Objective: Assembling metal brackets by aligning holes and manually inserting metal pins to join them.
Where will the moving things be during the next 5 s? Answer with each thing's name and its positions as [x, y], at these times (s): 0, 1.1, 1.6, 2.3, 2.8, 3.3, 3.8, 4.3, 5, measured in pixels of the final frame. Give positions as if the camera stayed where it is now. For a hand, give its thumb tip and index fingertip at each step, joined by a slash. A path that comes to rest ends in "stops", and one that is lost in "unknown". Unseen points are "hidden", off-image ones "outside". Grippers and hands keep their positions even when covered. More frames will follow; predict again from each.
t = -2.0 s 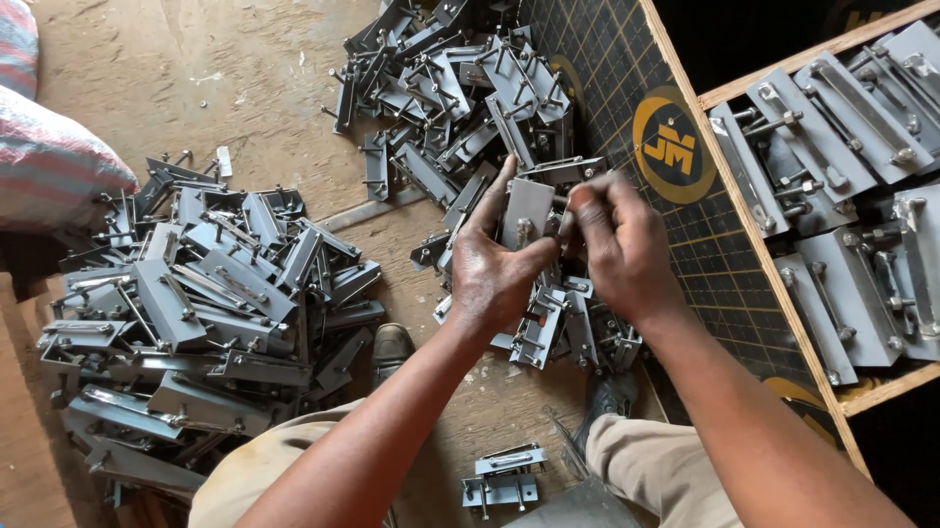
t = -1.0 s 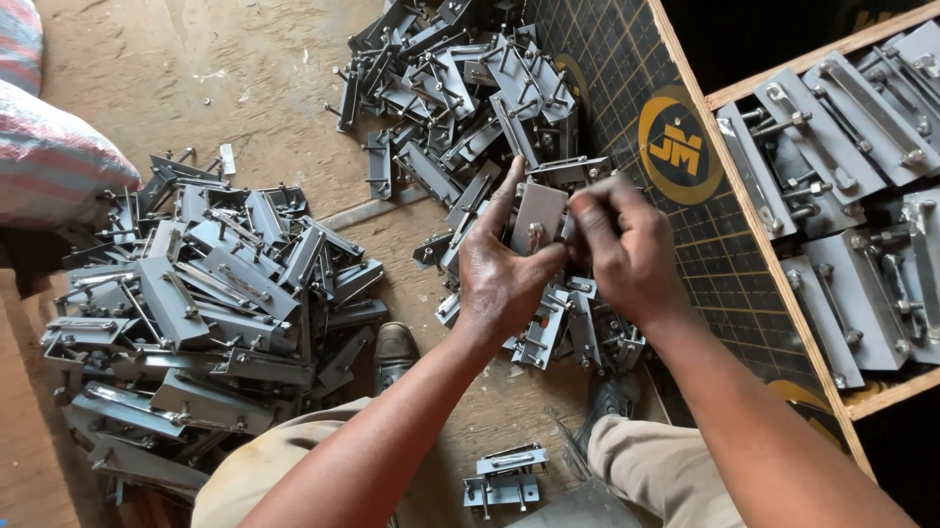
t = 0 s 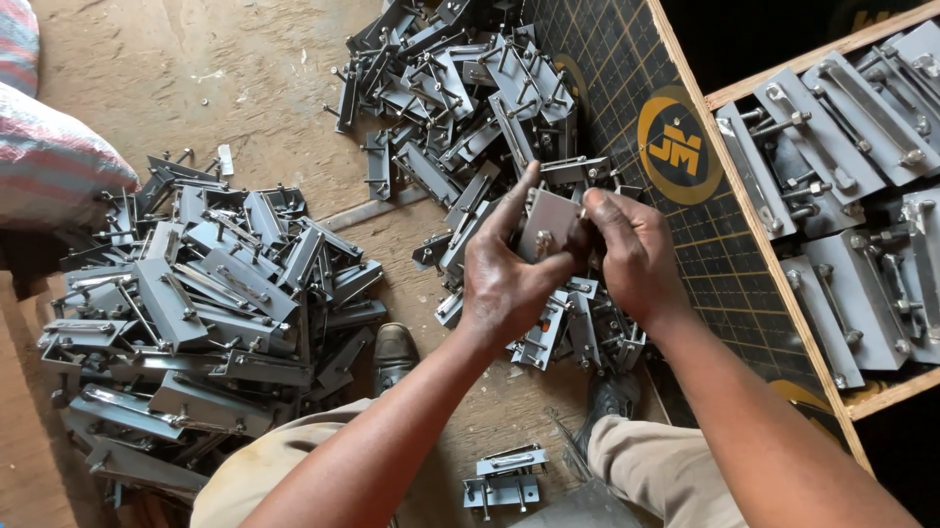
gray metal angle bracket with bolts: [549, 230] [466, 232] stops
left hand: [575, 257]/[536, 155] [502, 198]/[443, 183] [508, 191]/[469, 188] [515, 197]/[478, 197] [507, 192]/[473, 195] [504, 193]/[473, 196] [501, 188]/[470, 184] [503, 189]/[472, 192] [502, 189]/[467, 191]
right hand: [593, 196]/[577, 234] [522, 260]/[542, 295] [516, 280]/[528, 273] [523, 263]/[550, 288] [518, 282]/[531, 280] [518, 270]/[527, 281] [523, 265]/[538, 270] [526, 268]/[538, 281] [517, 266]/[533, 278]

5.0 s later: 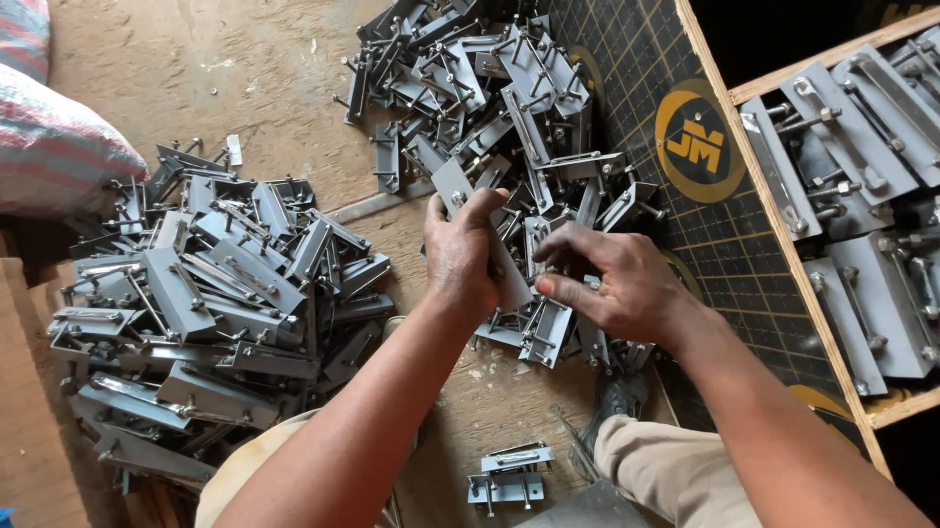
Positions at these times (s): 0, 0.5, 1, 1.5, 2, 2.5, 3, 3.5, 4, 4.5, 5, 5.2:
gray metal angle bracket with bolts: [482, 236] [482, 234] [482, 233] [488, 232] [528, 237] [540, 242] [404, 175] [240, 159] [134, 201] [106, 215] stops
left hand: [520, 187]/[483, 188] [521, 184]/[485, 184] [523, 187]/[488, 189] [511, 186]/[487, 186] [505, 186]/[552, 161] [496, 207]/[538, 200] [332, 193]/[288, 167] [58, 215]/[109, 232] [49, 257]/[100, 257] [115, 202]/[153, 208] [361, 159]/[375, 185] [386, 155]/[406, 176]
right hand: [533, 267]/[549, 278] [535, 267]/[550, 277] [532, 275]/[547, 274] [553, 248]/[543, 259] [592, 203]/[518, 239] [579, 237]/[516, 233] [380, 244]/[360, 181] [186, 182]/[190, 199] [58, 244]/[73, 210] [229, 201]/[239, 194] [445, 194]/[443, 187] [541, 174]/[544, 163]

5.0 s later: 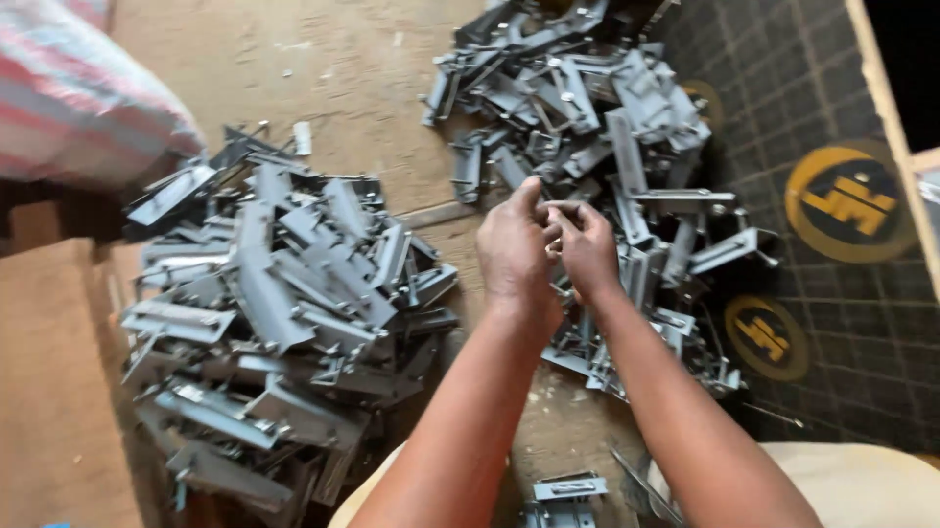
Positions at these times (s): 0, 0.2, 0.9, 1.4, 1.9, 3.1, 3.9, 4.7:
gray metal angle bracket with bolts: [683, 202] [683, 202] [738, 185] [762, 258] [764, 258] [725, 262] [745, 280] [742, 280]
left hand: [530, 177]/[540, 206] [569, 177]/[572, 199] [666, 193]/[659, 213] [807, 184]/[782, 216] [839, 229]/[804, 236] [745, 298]/[718, 252] [772, 306]/[741, 245] [760, 316]/[744, 238]
right hand: [551, 212]/[549, 204] [648, 201]/[654, 190] [719, 173]/[733, 175] [816, 269]/[753, 261] [791, 295]/[771, 268] [807, 283]/[816, 248] [833, 264]/[802, 294] [814, 277]/[797, 290]

